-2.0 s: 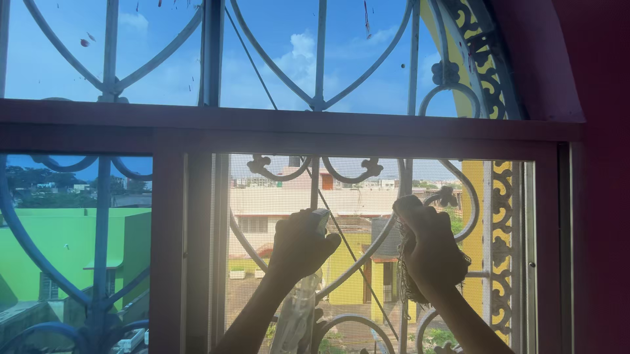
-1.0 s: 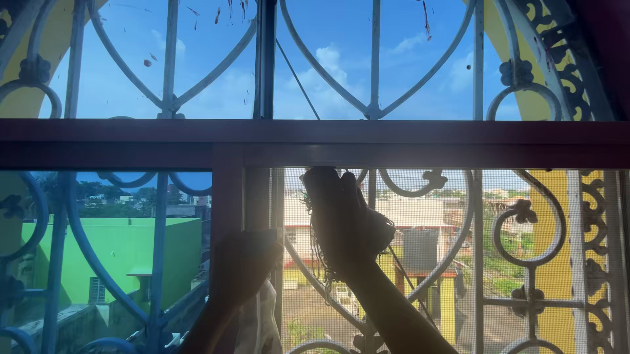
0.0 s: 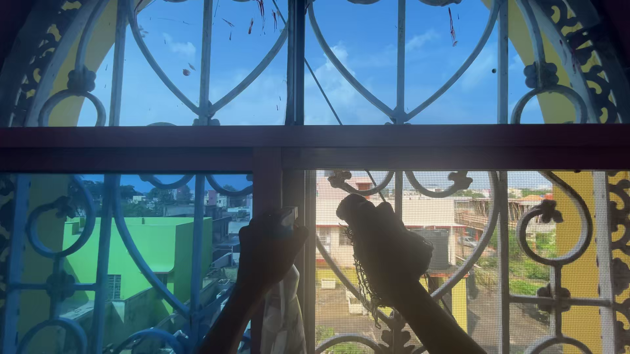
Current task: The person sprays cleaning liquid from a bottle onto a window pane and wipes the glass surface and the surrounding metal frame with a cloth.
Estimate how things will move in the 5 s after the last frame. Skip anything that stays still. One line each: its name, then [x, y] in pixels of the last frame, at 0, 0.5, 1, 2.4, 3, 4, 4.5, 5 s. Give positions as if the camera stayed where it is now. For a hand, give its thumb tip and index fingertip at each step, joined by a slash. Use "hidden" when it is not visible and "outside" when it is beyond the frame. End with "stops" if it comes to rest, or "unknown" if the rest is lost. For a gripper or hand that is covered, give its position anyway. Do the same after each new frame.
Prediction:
clear spray bottle with blue nozzle: [283, 295] [278, 293] [278, 302] [271, 305] [273, 299] [273, 304] [274, 317] outside
dark frayed cloth: [379, 241] [319, 214] [335, 272] [353, 268] [369, 214] [348, 237] [342, 237] [339, 300]
left hand: [301, 228]/[294, 214] [289, 228]/[293, 231] [292, 238]/[288, 236] [283, 238]/[284, 244] [284, 241]/[285, 248] [286, 240]/[286, 247] [287, 236]/[286, 244] [289, 281]/[288, 284]
right hand: [352, 220]/[348, 213] [297, 195]/[290, 190] [319, 258]/[306, 246] [350, 265]/[331, 247] [356, 213]/[340, 191] [334, 231]/[317, 210] [321, 220]/[310, 209] [321, 286]/[310, 274]

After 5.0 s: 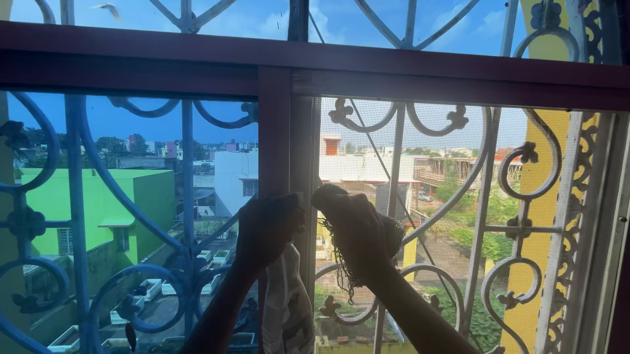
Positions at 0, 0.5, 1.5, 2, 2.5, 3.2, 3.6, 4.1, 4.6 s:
clear spray bottle with blue nozzle: [285, 280] [285, 275] [279, 301] [268, 301] [278, 287] [276, 327] [273, 336] [279, 334] [294, 342]
dark frayed cloth: [350, 226] [336, 174] [353, 295] [339, 255] [331, 222] [339, 302] [353, 248] [362, 254] [366, 289]
left hand: [302, 209]/[302, 212] [299, 210]/[301, 214] [296, 257]/[286, 248] [284, 256]/[277, 248] [291, 255]/[280, 257] [291, 258]/[287, 257] [291, 259]/[286, 256] [292, 262]/[287, 264] [313, 277]/[299, 281]
right hand: [331, 215]/[322, 202] [309, 154]/[298, 142] [328, 272]/[315, 261] [322, 254]/[302, 237] [306, 217]/[299, 203] [310, 309]/[305, 296] [333, 235]/[318, 224] [340, 241]/[330, 230] [343, 281]/[332, 268]

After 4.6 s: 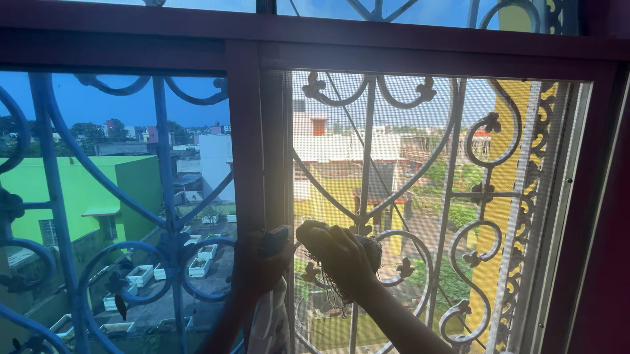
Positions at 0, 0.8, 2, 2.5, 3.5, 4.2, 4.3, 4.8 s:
clear spray bottle with blue nozzle: [274, 300] [270, 291] [273, 306] [273, 305] [271, 308] [279, 312] [287, 308] [313, 300]
dark frayed cloth: [338, 251] [336, 255] [319, 244] [325, 222] [342, 207] [352, 243] [357, 250] [376, 280]
left hand: [289, 242]/[277, 247] [288, 246]/[280, 251] [284, 256]/[264, 249] [282, 254]/[285, 251] [283, 261]/[284, 251] [291, 263]/[278, 257] [298, 261]/[288, 257] [326, 257]/[326, 254]
right hand: [318, 245]/[306, 233] [325, 252]/[305, 237] [299, 238]/[290, 228] [306, 211]/[295, 201] [327, 199]/[314, 186] [333, 233]/[323, 220] [337, 239]/[326, 227] [360, 278]/[350, 267]

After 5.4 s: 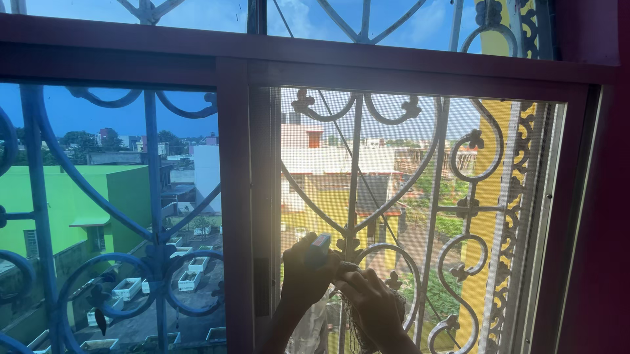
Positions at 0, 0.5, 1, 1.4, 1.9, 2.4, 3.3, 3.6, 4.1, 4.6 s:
clear spray bottle with blue nozzle: [312, 307] [303, 307] [271, 303] [267, 303] [267, 311] [266, 324] [267, 326] [265, 329] outside [350, 325]
dark frayed cloth: [368, 297] [363, 298] [362, 253] [360, 232] [356, 284] [354, 268] [337, 286] [346, 311] [393, 315] [412, 304]
left hand: [335, 255]/[328, 256] [315, 259]/[312, 248] [282, 258]/[279, 257] [282, 258]/[278, 258] [285, 263]/[280, 266] [283, 262]/[279, 263] [281, 264]/[275, 268] [281, 265]/[275, 267] [313, 302]/[302, 286] [368, 284]/[361, 277]
right hand: [349, 292]/[337, 282] [351, 294]/[337, 281] [356, 246]/[344, 227] [365, 229]/[351, 207] [354, 280]/[338, 263] [349, 255]/[336, 244] [323, 277]/[311, 267] [327, 304]/[319, 291] [390, 310]/[369, 287] [399, 302]/[384, 289]

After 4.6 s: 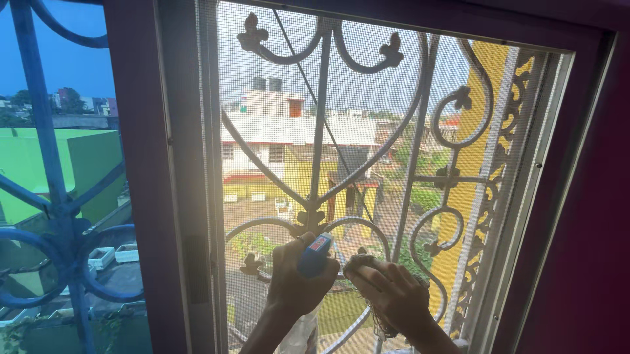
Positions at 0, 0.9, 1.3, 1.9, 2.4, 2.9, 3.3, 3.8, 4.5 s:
clear spray bottle with blue nozzle: [306, 310] [311, 289] [303, 325] outside outside outside outside outside outside
dark frayed cloth: [379, 285] [373, 223] [364, 275] [355, 331] [352, 328] [276, 287] [266, 298] [269, 327] [243, 310]
left hand: [330, 263]/[322, 254] [318, 235]/[311, 228] [314, 267]/[304, 257] outside outside [210, 345]/[197, 343] [206, 349]/[196, 346] outside outside
right hand: [364, 283]/[349, 268] [362, 220]/[347, 202] [356, 268]/[338, 252] [352, 320]/[332, 300] [348, 319]/[331, 300] [267, 277]/[250, 264] [251, 292]/[237, 277] [240, 325]/[237, 312] [218, 302]/[213, 291]

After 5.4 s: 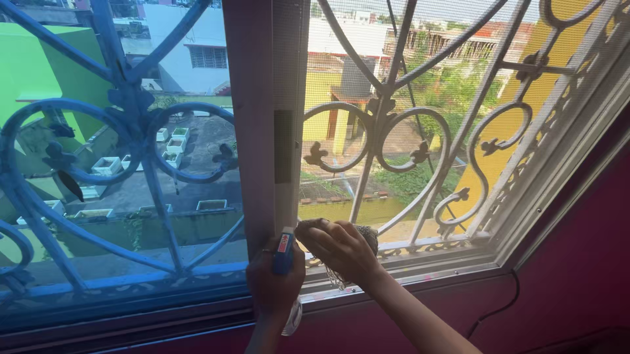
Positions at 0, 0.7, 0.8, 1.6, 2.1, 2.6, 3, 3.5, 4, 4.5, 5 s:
clear spray bottle with blue nozzle: [288, 283] [290, 274] [294, 269] [326, 263] [335, 252] [320, 255] [324, 263] [328, 270] stops
dark frayed cloth: [337, 244] [381, 179] [377, 193] [381, 227] [390, 203] [380, 203] [376, 221] [376, 225] [385, 188] [386, 194] [376, 235]
left hand: [293, 243]/[285, 236] [298, 246]/[291, 243] [302, 247]/[294, 244] [339, 233]/[327, 228] [350, 225]/[335, 217] [329, 235]/[325, 230] [331, 234]/[327, 234] [333, 231]/[329, 234] stops
right hand: [315, 245]/[301, 235] [375, 172]/[356, 158] [368, 182]/[355, 172] [365, 223]/[353, 205] [390, 198]/[370, 178] [353, 202]/[349, 187] [350, 221]/[344, 207] [358, 222]/[345, 209] [372, 183]/[363, 169] [378, 189]/[362, 174] [370, 229]/[355, 219]

